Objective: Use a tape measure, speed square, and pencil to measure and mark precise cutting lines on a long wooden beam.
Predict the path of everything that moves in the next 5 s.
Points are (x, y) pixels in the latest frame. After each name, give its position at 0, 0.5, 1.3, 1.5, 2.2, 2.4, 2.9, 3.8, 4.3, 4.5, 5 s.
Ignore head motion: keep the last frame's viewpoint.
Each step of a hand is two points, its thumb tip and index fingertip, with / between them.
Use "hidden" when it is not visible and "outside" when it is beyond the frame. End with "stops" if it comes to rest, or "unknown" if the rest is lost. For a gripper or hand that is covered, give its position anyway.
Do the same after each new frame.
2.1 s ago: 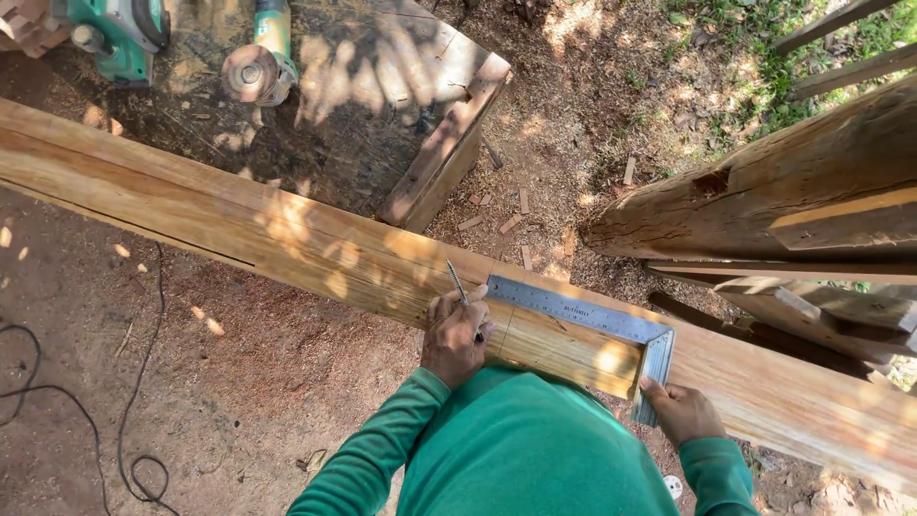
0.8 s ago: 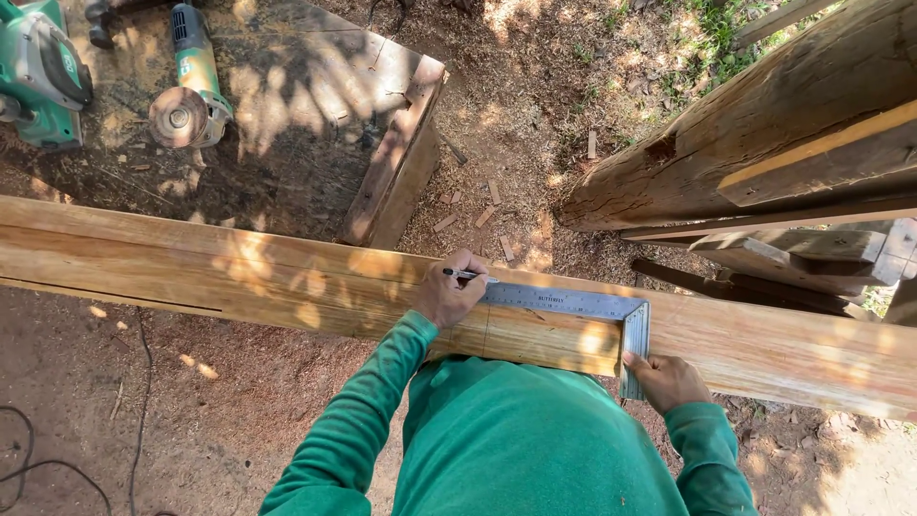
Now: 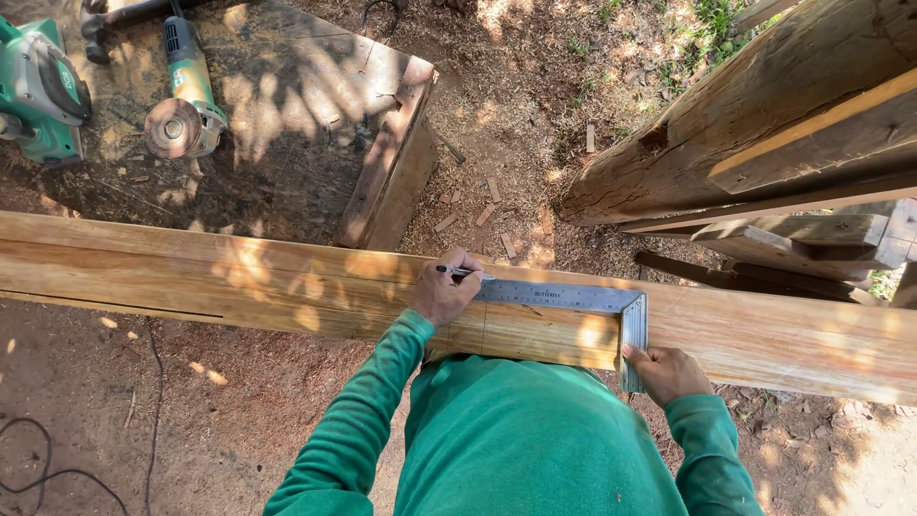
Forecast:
metal try square: (577, 297) (576, 298) (575, 297) (575, 296) (571, 294) (542, 304) (360, 278) (337, 296) stops
pencil: (464, 272) (461, 274) (458, 270) (458, 268) (465, 280) (498, 296) (326, 283) (523, 353) (447, 326) (444, 320) (503, 330)
orange tape measure with yellow blade: hidden hidden hidden hidden hidden hidden (609, 370) (565, 373) (588, 340) (592, 327) (594, 313)
left hand: (479, 276)/(478, 273) (478, 274)/(477, 272) (478, 272)/(477, 270) (478, 271)/(478, 270) (480, 284)/(485, 275) (522, 315)/(514, 281) (356, 296)/(338, 269) (541, 370)/(539, 355) (469, 333)/(464, 325) (461, 323)/(457, 316) (506, 345)/(506, 329)
right hand: (625, 350)/(644, 386) (618, 352)/(641, 389) (616, 351)/(636, 387) (617, 349)/(636, 385) (613, 347)/(632, 382) (591, 358)/(589, 366) (624, 344)/(608, 332) (549, 391)/(554, 325) (670, 352)/(680, 340) (696, 340)/(706, 334) (692, 327)/(702, 321)

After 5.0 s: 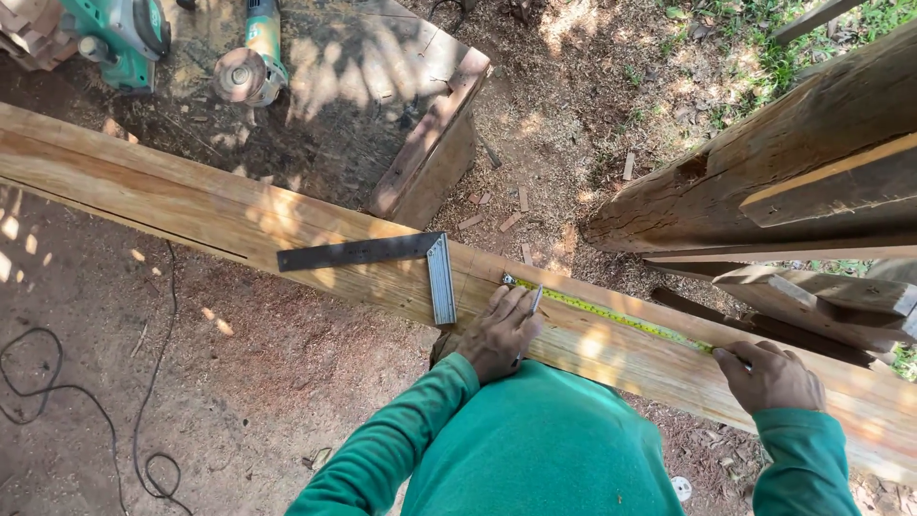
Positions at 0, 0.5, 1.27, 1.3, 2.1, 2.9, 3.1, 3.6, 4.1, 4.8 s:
pencil: (532, 315) (532, 317) (538, 313) (538, 313) (539, 305) (535, 308) (578, 324) (670, 315) (671, 320) (679, 330)
orange tape measure with yellow blade: (623, 320) (616, 319) (623, 319) (623, 318) (614, 315) (622, 307) (604, 305) (594, 300) (600, 301) (600, 305)
left hand: (532, 330)/(535, 315) (530, 336)/(538, 316) (538, 330)/(540, 317) (538, 330)/(540, 317) (539, 326)/(539, 316) (541, 316)/(545, 302) (595, 334)/(598, 311) (691, 328)/(696, 324) (689, 328)/(695, 325) (705, 328)/(709, 333)
right hand: (720, 355)/(731, 353) (714, 353)/(724, 355) (719, 353)/(728, 357) (718, 352)/(728, 357) (713, 348)/(725, 350) (729, 343)/(730, 350) stops

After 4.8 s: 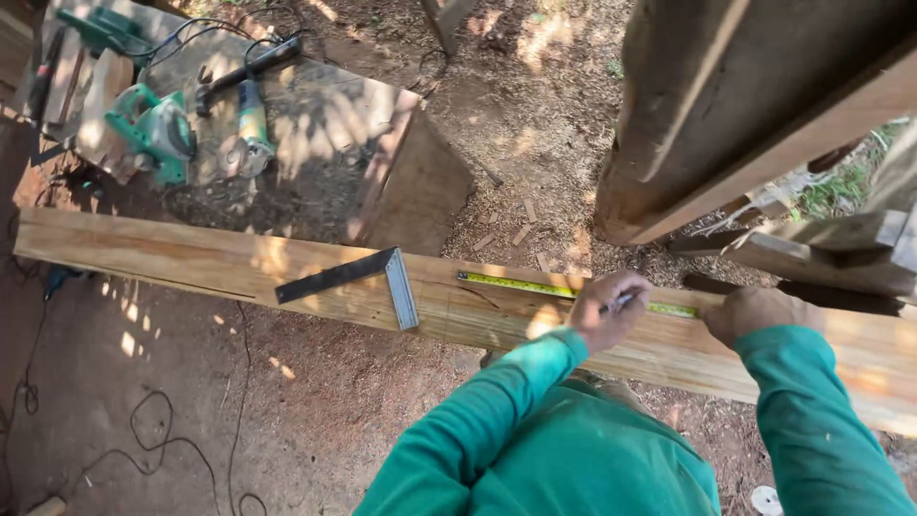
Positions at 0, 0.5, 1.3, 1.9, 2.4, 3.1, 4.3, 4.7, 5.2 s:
metal try square: (355, 269) (355, 269) (355, 269) (355, 269) (355, 269) (319, 264) (549, 315) (735, 329) (747, 325)
pencil: (618, 301) (476, 320) (436, 303) (436, 300) (432, 299) (358, 295) (605, 327) (590, 340) (611, 348)
orange tape measure with yellow blade: (570, 294) (592, 302) (571, 296) (559, 291) (557, 290) hidden hidden hidden hidden
left hand: (645, 295)/(645, 298) (495, 314)/(478, 294) (455, 298)/(438, 279) (456, 292)/(441, 281) (451, 288)/(437, 281) (368, 280)/(353, 279) (611, 331)/(616, 323) (611, 340)/(605, 330) (622, 360)/(623, 340)
right hand: (705, 312)/(736, 319) (708, 319)/(739, 327) (706, 315)/(740, 322) (685, 313)/(707, 319) (680, 308)/(693, 314) (684, 353)/(693, 356) (631, 369)/(638, 374) (788, 399)/(795, 430) (814, 393)/(813, 413)

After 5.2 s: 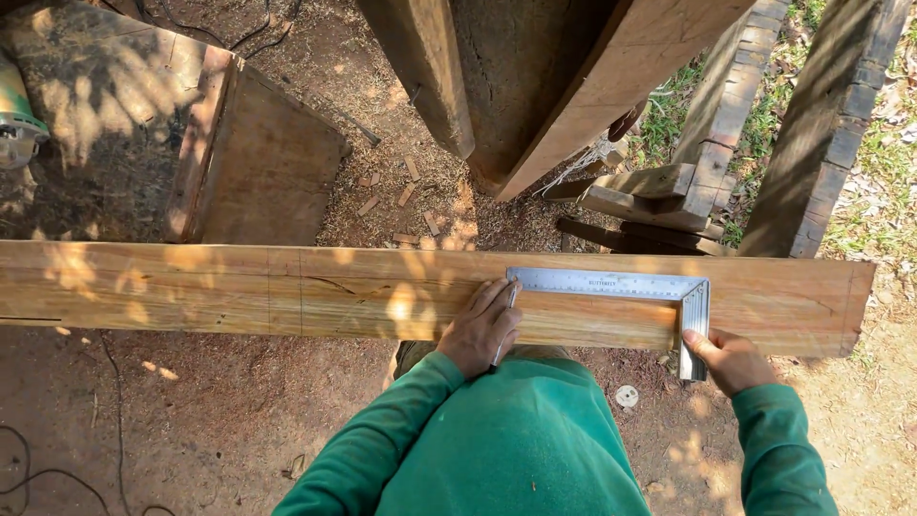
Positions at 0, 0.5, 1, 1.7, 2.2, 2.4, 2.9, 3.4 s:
pencil: (506, 324) (509, 329) (503, 283) (528, 273) (527, 275) (522, 270) (428, 313) (426, 315)
left hand: (518, 334)/(516, 315) (523, 337)/(522, 320) (527, 281)/(520, 279) (545, 281)/(550, 275) (542, 280)/(548, 275) (539, 273)/(544, 267) (445, 312)/(441, 288) (441, 311)/(438, 291)
right hand: (692, 337)/(695, 353) (693, 345)/(693, 359) (690, 345)/(691, 364) (680, 350)/(686, 369) (676, 350)/(684, 372) (677, 350)/(686, 372) (686, 353)/(686, 367) (688, 354)/(687, 365)

